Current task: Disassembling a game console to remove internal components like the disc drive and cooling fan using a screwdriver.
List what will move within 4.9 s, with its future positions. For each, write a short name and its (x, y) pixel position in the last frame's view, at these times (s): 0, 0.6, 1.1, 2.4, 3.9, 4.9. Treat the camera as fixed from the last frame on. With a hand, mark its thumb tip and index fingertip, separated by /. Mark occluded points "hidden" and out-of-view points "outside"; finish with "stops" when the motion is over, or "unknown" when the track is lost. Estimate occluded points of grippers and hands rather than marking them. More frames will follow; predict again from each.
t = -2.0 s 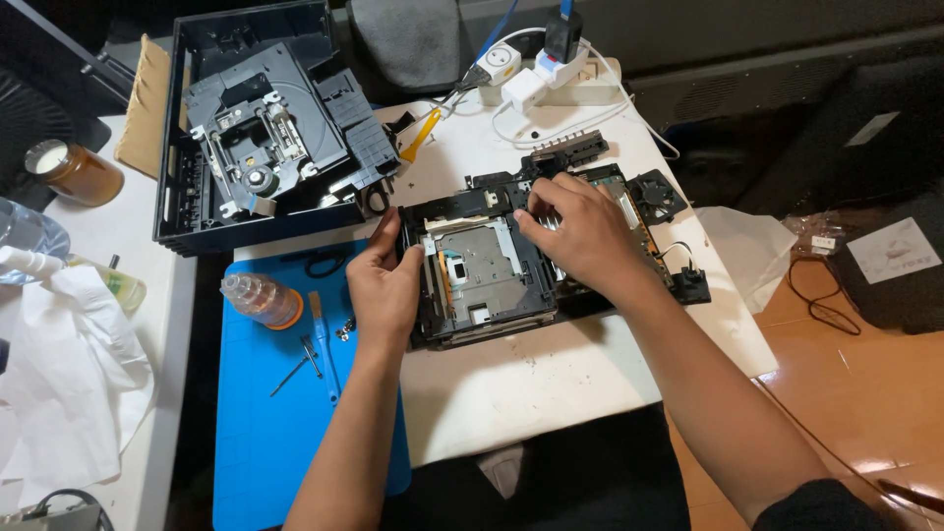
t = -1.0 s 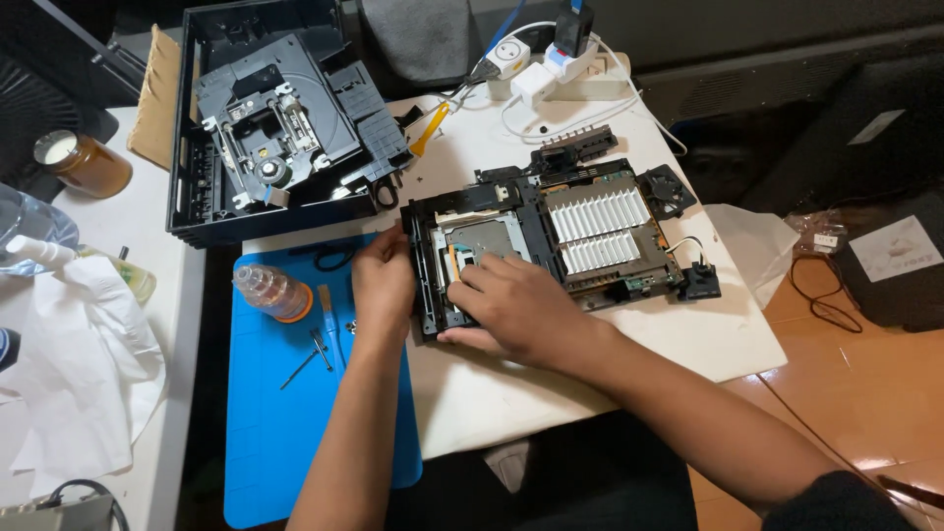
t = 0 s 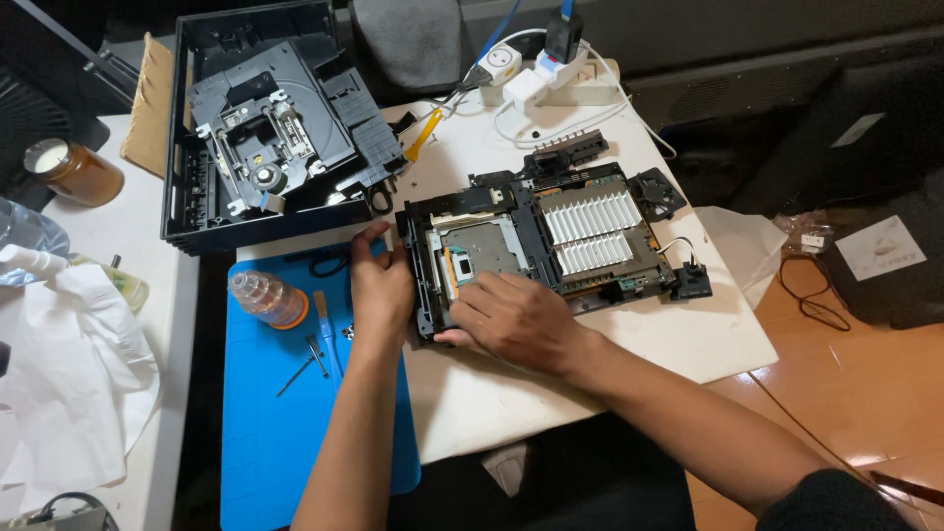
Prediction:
left hand: (396, 247)/(389, 226) (398, 248)/(413, 242) (423, 240)/(414, 241) (417, 234)/(416, 236) (428, 258)/(405, 222) (439, 259)/(426, 220)
right hand: (436, 339)/(466, 319) (437, 340)/(469, 321) (558, 293)/(558, 205) (557, 327)/(541, 205) (470, 357)/(452, 339) (472, 358)/(449, 323)

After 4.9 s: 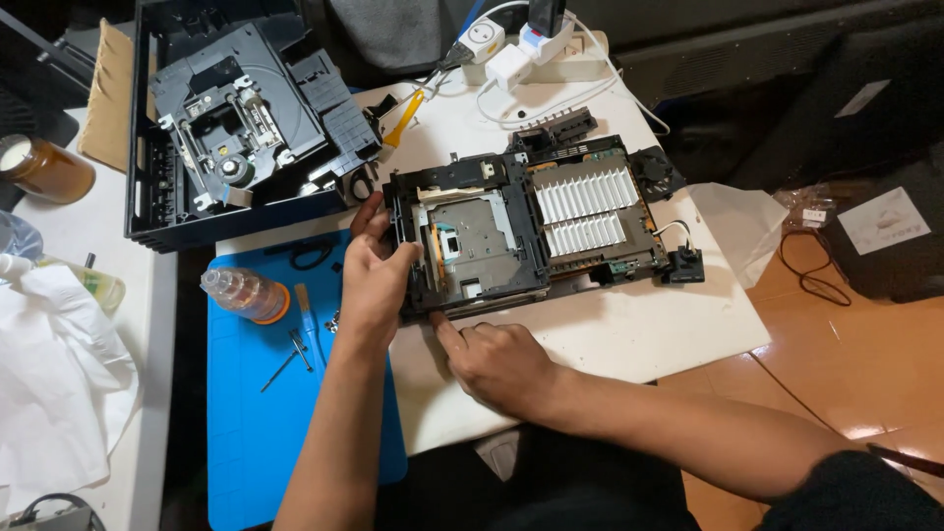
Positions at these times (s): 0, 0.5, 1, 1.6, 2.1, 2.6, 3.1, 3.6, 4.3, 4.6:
console base with motherboard: (525, 230) (527, 228) (526, 232) (527, 230) (527, 229) (529, 228) (528, 211) (522, 222) stops
left hand: (423, 250)/(408, 209) (420, 249)/(395, 207) (424, 247)/(400, 211) (418, 237)/(393, 203) (501, 302)/(496, 295) (495, 294)/(485, 295) (510, 285)/(491, 286) (500, 284)/(482, 288) (500, 285)/(480, 294) (496, 272)/(477, 283)
right hand: (460, 349)/(436, 315) (457, 349)/(439, 318) (456, 348)/(436, 320) (462, 352)/(445, 322) (460, 350)/(476, 330) (469, 356)/(478, 346) (472, 360)/(482, 340) (546, 303)/(555, 271) (538, 297)/(547, 278) (524, 321)/(535, 311)

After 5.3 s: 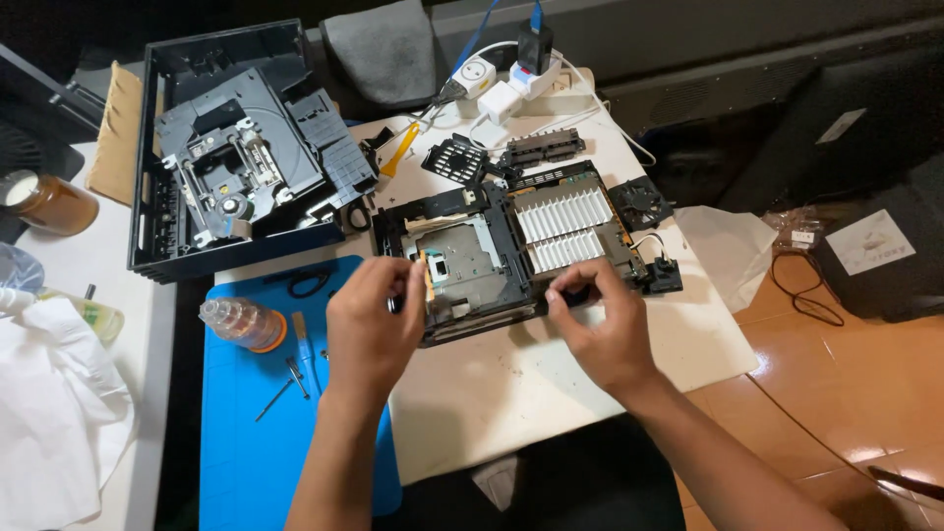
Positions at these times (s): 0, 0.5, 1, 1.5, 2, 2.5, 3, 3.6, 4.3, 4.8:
black plastic disc drive frame: (456, 264) (454, 265) (462, 260) (474, 284) (478, 283) (491, 288) (488, 288) (476, 287) (487, 296) (485, 300)
left hand: (422, 266)/(422, 277) (388, 269)/(383, 257) (403, 270)/(389, 254) (411, 279)/(387, 232) (408, 277)/(388, 238) (438, 289)/(412, 239) (433, 296)/(408, 254) (414, 272)/(394, 250) (428, 286)/(407, 253) (425, 289)/(405, 250)
right hand: (553, 293)/(562, 286) (515, 253)/(527, 213) (530, 264)/(549, 228) (567, 245)/(577, 204) (534, 265)/(543, 215) (532, 264)/(550, 204) (518, 263)/(543, 197) (561, 239)/(534, 195) (518, 265)/(526, 259) (533, 249)/(528, 243)

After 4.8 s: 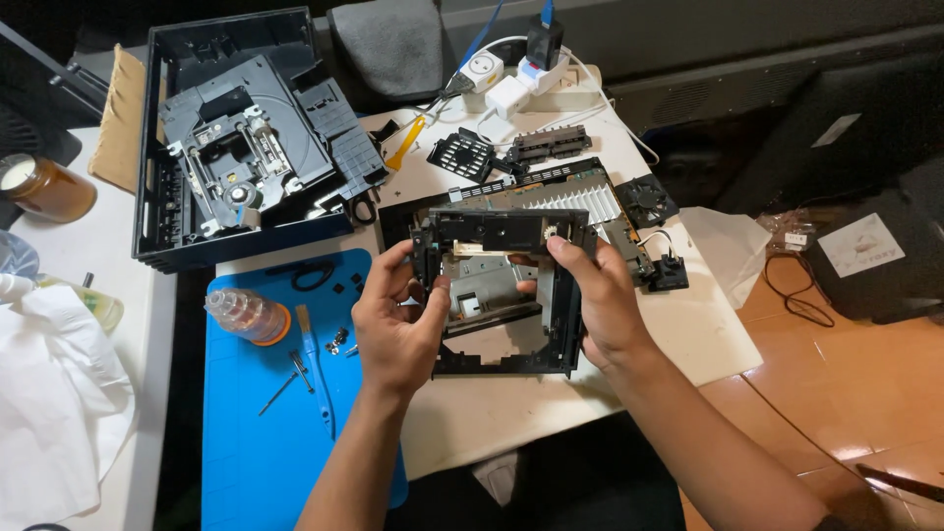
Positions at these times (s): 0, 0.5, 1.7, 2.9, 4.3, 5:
black plastic disc drive frame: (501, 292) (549, 270) (521, 289) (514, 288) (469, 322) (495, 315)
left hand: (441, 281)/(422, 241) (462, 293)/(427, 248) (426, 302)/(461, 287) (427, 289)/(463, 264) (399, 272)/(410, 252) (433, 277)/(402, 223)
right hand: (550, 242)/(544, 237) (589, 261)/(594, 205) (485, 391)/(473, 378) (497, 371)/(496, 334) (606, 307)/(582, 263) (592, 328)/(596, 250)

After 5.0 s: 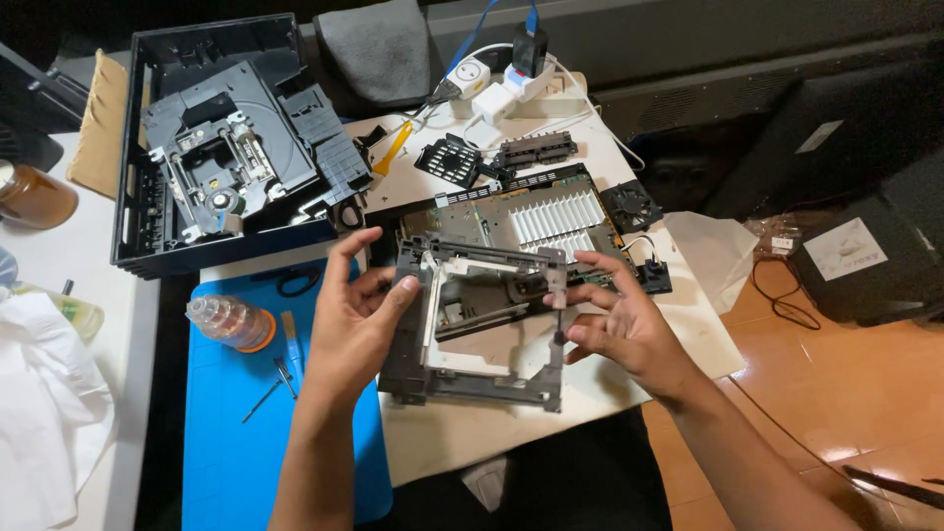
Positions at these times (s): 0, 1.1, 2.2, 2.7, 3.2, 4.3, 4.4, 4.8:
black plastic disc drive frame: (475, 322) (406, 358) (418, 386) (423, 360) (434, 361) (414, 358) stops
metal shield plate with heat sink: (513, 240) (513, 249) (517, 214) (528, 150) (392, 89) (207, 106) (202, 106) (228, 117)
left hand: (412, 284)/(381, 230) (325, 350)/(305, 310) (327, 355)/(320, 314) (342, 352)/(343, 318) (360, 351)/(356, 315) (344, 347)/(337, 315) (346, 349)/(335, 313) (364, 351)/(329, 311)
right hand: (571, 334)/(575, 256) (544, 295)/(520, 219) (554, 258)/(533, 173) (566, 208)/(571, 114) (431, 163)/(443, 44) (212, 168)/(235, 70) (224, 178)/(238, 83) (427, 189)/(423, 103)

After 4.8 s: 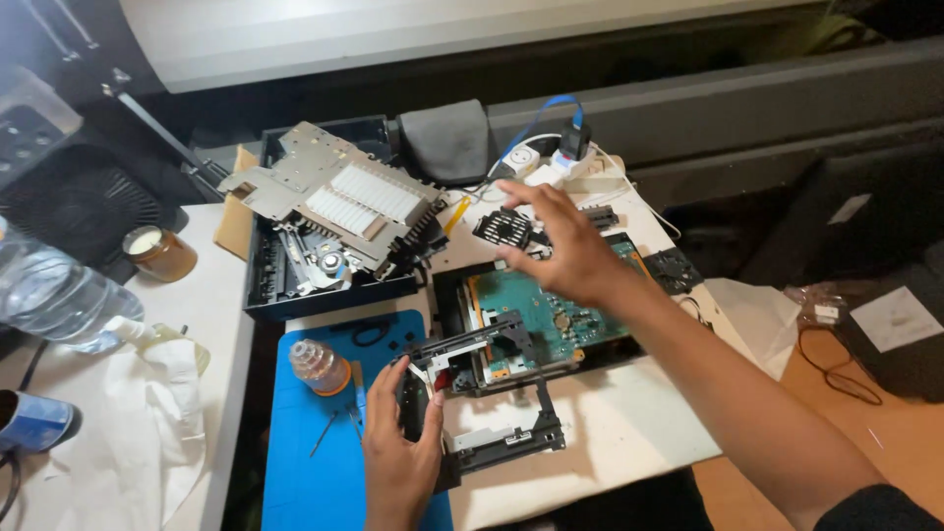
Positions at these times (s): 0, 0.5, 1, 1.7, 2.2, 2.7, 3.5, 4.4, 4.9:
black plastic disc drive frame: (479, 400) (479, 409) (491, 425) (521, 469) (530, 473) (538, 470) (560, 518) (563, 489) (561, 485)
black cooling fan: (673, 271) (673, 271) (673, 271) (673, 271) (673, 268) (640, 228) (345, 459) stops
black controller port block: (597, 218) (597, 218) (597, 218) (597, 218) (597, 218) (597, 218) (597, 218) (576, 222) (584, 196)
left hand: (436, 396)/(406, 358) (441, 410)/(413, 364) (453, 419)/(426, 372) (482, 452)/(474, 394) (492, 454)/(483, 396) (498, 453)/(490, 396) (527, 476)/(519, 449) (528, 473)/(518, 409) (529, 470)/(520, 409)
right hand: (501, 252)/(499, 183) (606, 356)/(566, 262) (607, 355)/(563, 272) (666, 242)/(648, 222) (663, 287)/(648, 257) (620, 233)/(631, 199) (341, 448)/(340, 428) (595, 235)/(575, 212) (593, 213)/(589, 191)

